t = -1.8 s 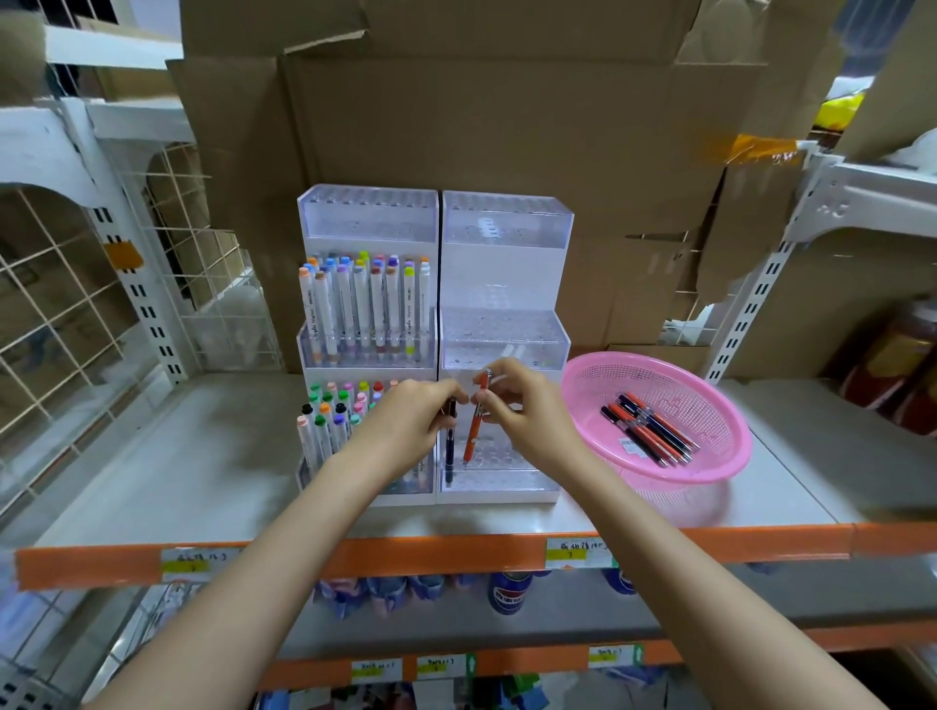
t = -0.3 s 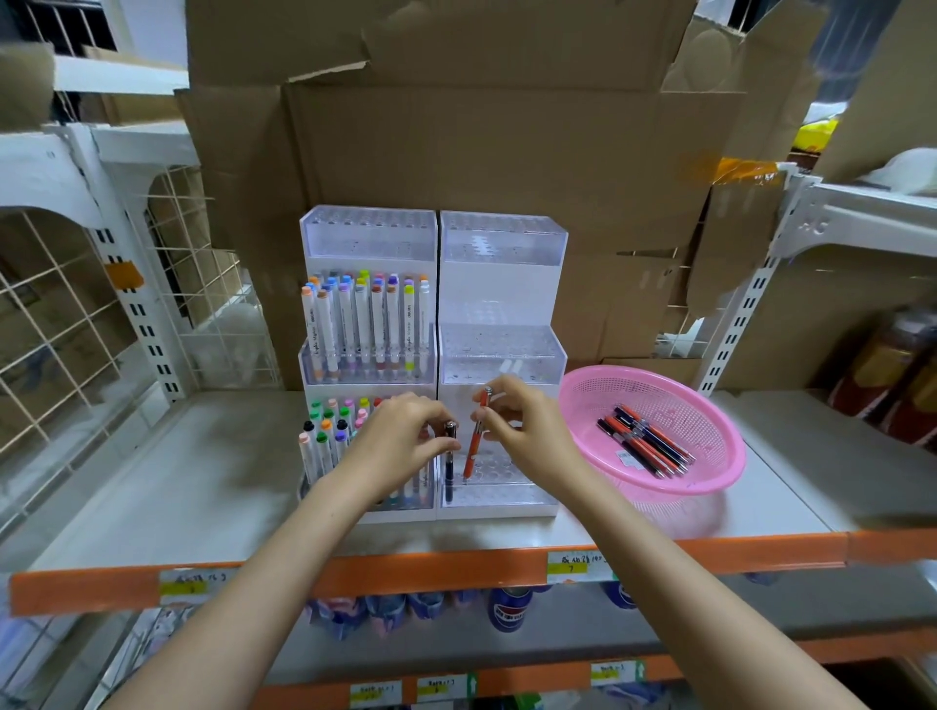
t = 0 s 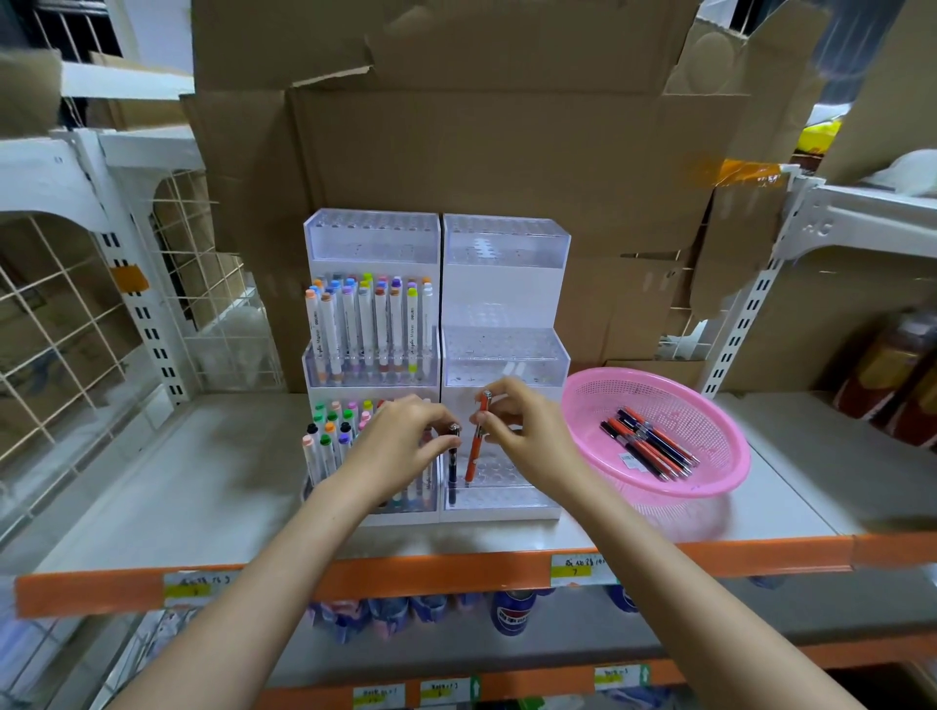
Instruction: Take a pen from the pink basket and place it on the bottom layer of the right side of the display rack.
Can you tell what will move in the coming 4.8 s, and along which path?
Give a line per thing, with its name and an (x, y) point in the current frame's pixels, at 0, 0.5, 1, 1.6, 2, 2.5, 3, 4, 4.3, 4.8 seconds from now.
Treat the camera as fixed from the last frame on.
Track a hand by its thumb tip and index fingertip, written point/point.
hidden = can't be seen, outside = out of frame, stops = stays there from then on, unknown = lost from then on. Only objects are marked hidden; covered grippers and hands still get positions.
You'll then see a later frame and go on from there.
red pen: (477, 439) (470, 460) stops
left hand: (462, 436)/(462, 425) (462, 435)/(462, 426) (462, 435)/(458, 424) (461, 433)/(457, 426) (461, 434)/(457, 423) (461, 434)/(457, 426) (473, 420)/(470, 402) (633, 447)/(617, 422) (637, 449)/(602, 430) (610, 462)/(596, 441)
right hand: (477, 413)/(480, 403) (470, 437)/(472, 429) (469, 437)/(472, 428) (460, 447)/(473, 436) (475, 447)/(469, 441) (472, 445)/(469, 442) (481, 436)/(478, 413) (666, 451)/(659, 424) (667, 454)/(659, 426) (666, 449)/(664, 446)

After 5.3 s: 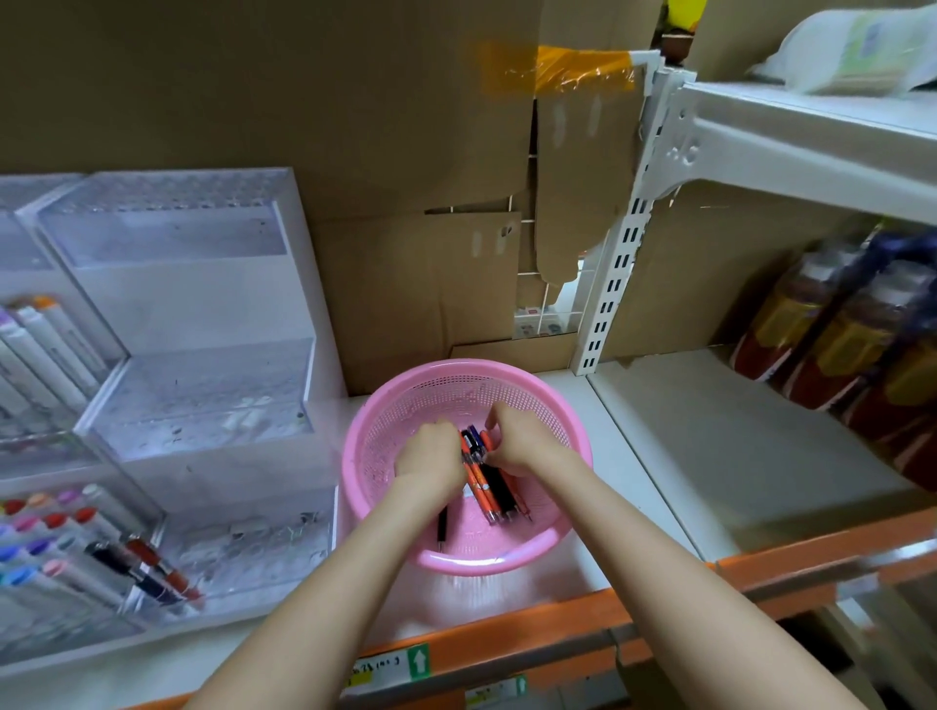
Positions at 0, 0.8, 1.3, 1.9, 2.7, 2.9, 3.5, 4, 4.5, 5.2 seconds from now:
black pen: (442, 515) (403, 440) (179, 495) (141, 534) (121, 559) (125, 560) (153, 588) (156, 594) (163, 590) (168, 589)
red pen: (501, 468) (457, 445) (261, 488) (197, 522) (174, 550) (172, 554) (181, 551) (182, 556) stops
left hand: (442, 454)/(447, 442) (427, 392)/(409, 387) (201, 433)/(174, 427) (170, 484)/(141, 477) (146, 511)/(133, 492) (156, 515)/(138, 497) (185, 550)/(157, 539) (189, 563)/(158, 545) (184, 563)/(164, 539) (182, 560)/(172, 522)
right hand: (487, 454)/(489, 427) (457, 387)/(420, 374) (243, 415)/(216, 393) (192, 456)/(180, 449) (179, 485)/(170, 481) (176, 493)/(163, 486) (192, 485)/(175, 479) (194, 493)/(180, 486) (191, 499)/(173, 493) (194, 509)/(183, 483)

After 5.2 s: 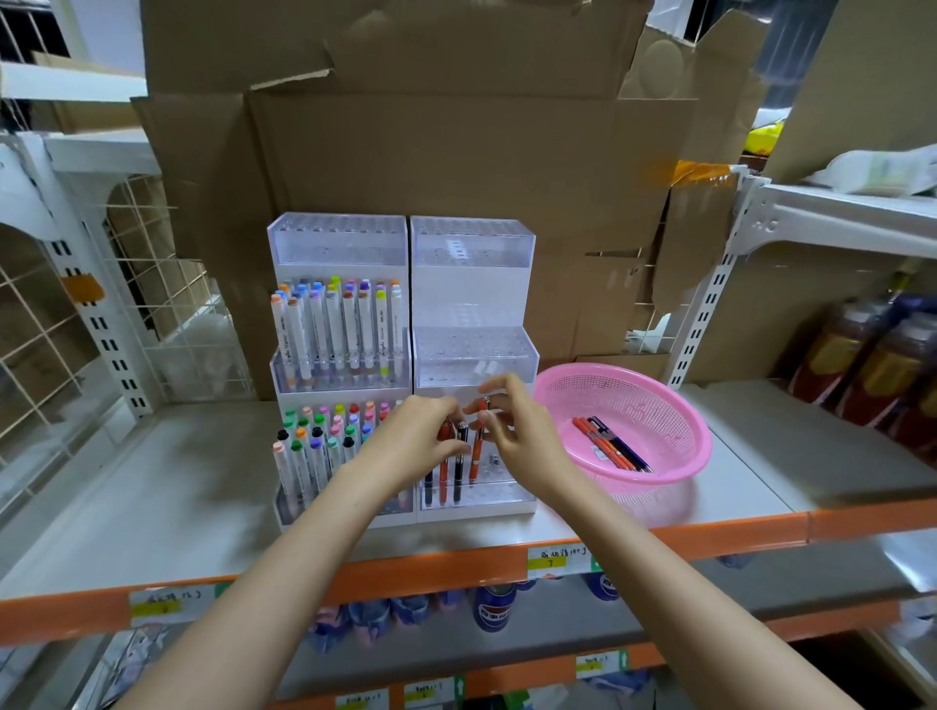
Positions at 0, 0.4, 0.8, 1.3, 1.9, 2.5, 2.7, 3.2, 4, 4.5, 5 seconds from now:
red pen: (479, 442) (478, 445) (477, 450) (475, 456) stops
left hand: (473, 444)/(461, 423) (456, 443)/(440, 415) (457, 449)/(437, 416) (454, 446)/(437, 422) (455, 448)/(438, 422) (458, 448)/(439, 416) (457, 447)/(438, 419) (461, 451)/(445, 416) (607, 420)/(588, 391) (604, 438)/(577, 424) (598, 453)/(573, 425)
right hand: (485, 411)/(480, 394) (487, 415)/(480, 407) (489, 424)/(479, 413) (484, 432)/(476, 422) (474, 440)/(470, 423) (461, 452)/(468, 436) (453, 450)/(460, 446) (452, 450)/(457, 427) (596, 423)/(598, 401) (620, 442)/(624, 435) (611, 442)/(614, 427)

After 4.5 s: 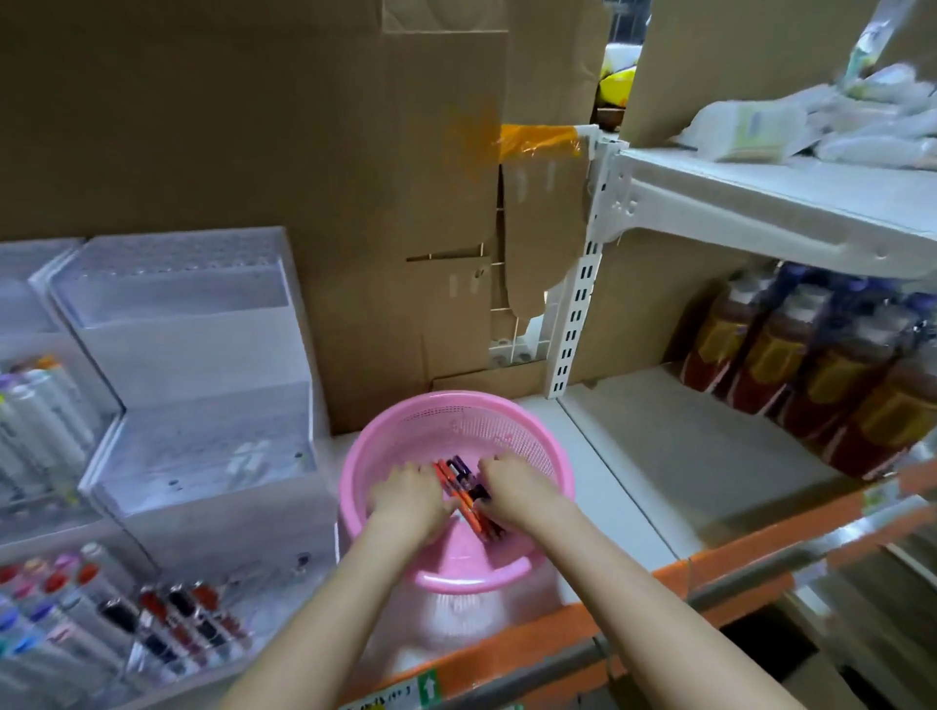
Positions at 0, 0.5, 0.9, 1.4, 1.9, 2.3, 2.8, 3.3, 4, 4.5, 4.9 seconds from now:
red pen: hidden (448, 535) (439, 548) (447, 496) (393, 458) (254, 548) (208, 589) (205, 596) (225, 625) (238, 623) (235, 625)
dark blue pen: hidden (488, 505) (491, 509) (475, 489) (408, 455) (295, 519) (266, 558) (266, 560) (278, 569) stops
left hand: (456, 495)/(429, 476) (454, 511)/(429, 472) (438, 494)/(436, 476) (456, 463)/(452, 445) (407, 413)/(405, 381) (277, 489)/(265, 468) (230, 545)/(216, 521) (233, 551)/(212, 531) (243, 582)/(236, 566) (246, 588)/(252, 549) (243, 591)/(247, 552)
right hand: (480, 493)/(488, 479) (473, 491)/(478, 469) (492, 487)/(492, 457) (467, 462)/(463, 444) (402, 414)/(404, 390) (293, 472)/(291, 441) (264, 516)/(249, 484) (268, 514)/(256, 483) (278, 523)/(266, 491) (278, 527)/(266, 494) (279, 532)/(264, 499)

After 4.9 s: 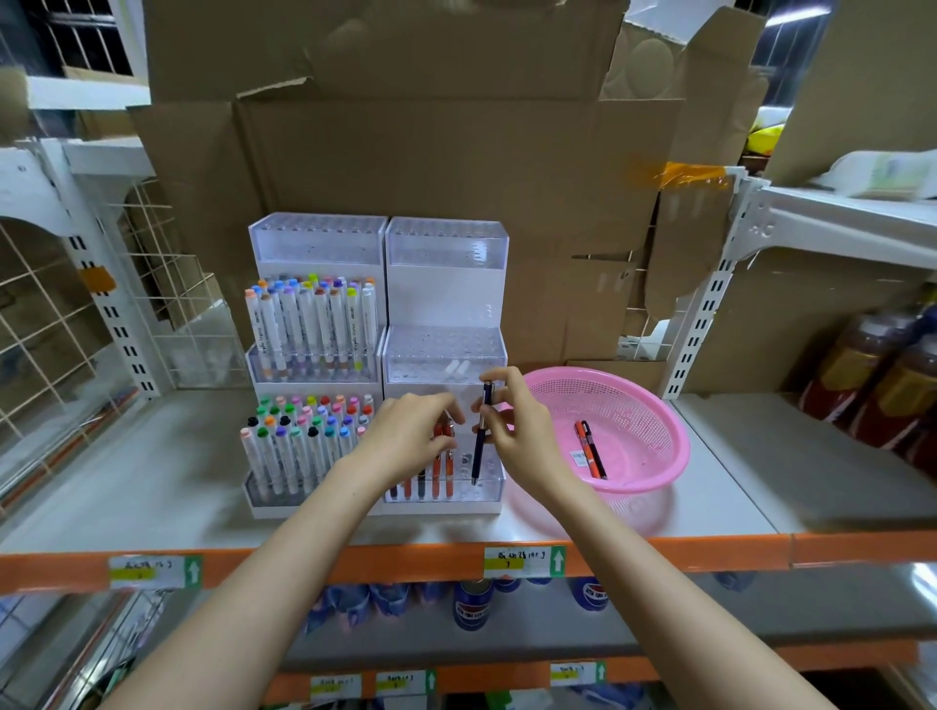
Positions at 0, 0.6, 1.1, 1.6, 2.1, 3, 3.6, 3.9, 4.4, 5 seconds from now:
dark blue pen: (482, 433) (479, 426) (476, 425) (474, 427) (474, 427) (467, 451) (466, 459) stops
left hand: (459, 438)/(461, 417) (446, 440)/(445, 415) (460, 430)/(452, 416) (447, 441)/(441, 416) (434, 440)/(424, 412) (430, 439)/(419, 413) (431, 439)/(420, 412) (431, 440)/(420, 412) (433, 439)/(423, 412) (447, 434)/(431, 403)
right hand: (485, 406)/(481, 382) (484, 403)/(479, 377) (482, 402)/(476, 374) (478, 403)/(475, 379) (478, 404)/(474, 379) (477, 433)/(466, 411) (469, 440)/(464, 416) (458, 446)/(459, 422) (458, 448)/(459, 421) (454, 425)/(464, 400)

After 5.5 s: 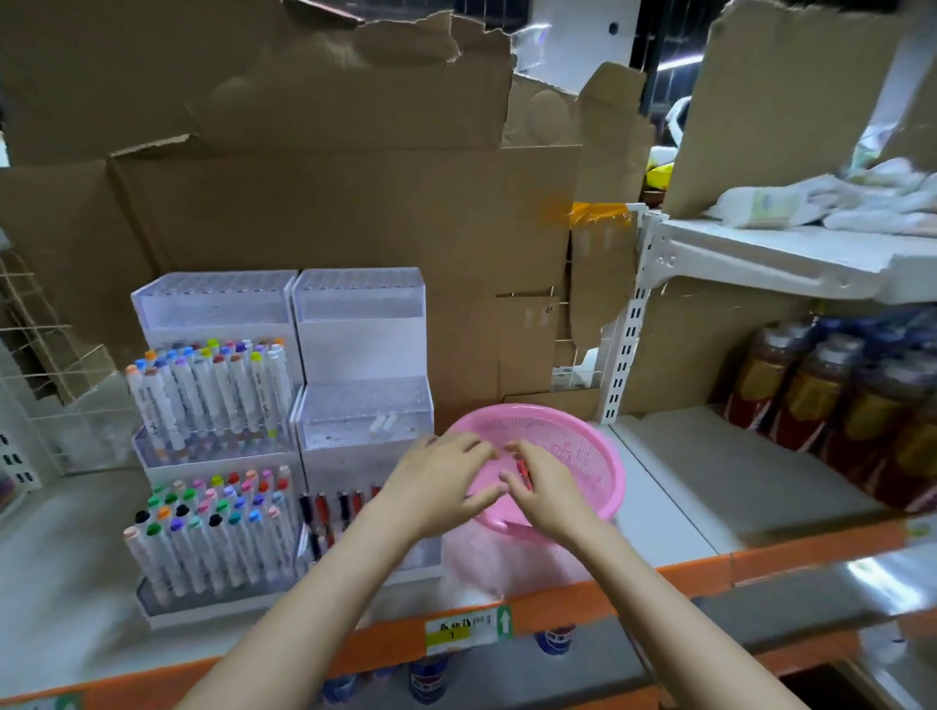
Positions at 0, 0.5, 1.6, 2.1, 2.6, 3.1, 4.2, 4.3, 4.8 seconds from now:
red pen: (523, 471) (523, 471) (528, 520) (531, 490) (477, 433) (410, 480) (410, 520) stops
black pen: (538, 488) (538, 488) (537, 477) (550, 480) (492, 431) (434, 474) (436, 486) stops
left hand: (507, 482)/(496, 450) (519, 493)/(505, 472) (521, 485)/(520, 466) (522, 448)/(531, 438) (472, 391)/(487, 380) (410, 440)/(420, 434) (420, 479)/(423, 471) (422, 481)/(424, 470) (426, 491)/(424, 474)
right hand: (501, 470)/(504, 444) (549, 483)/(551, 463) (533, 482)/(526, 460) (527, 455)/(525, 444) (478, 404)/(492, 399) (418, 448)/(447, 440) (424, 464)/(439, 461) stops

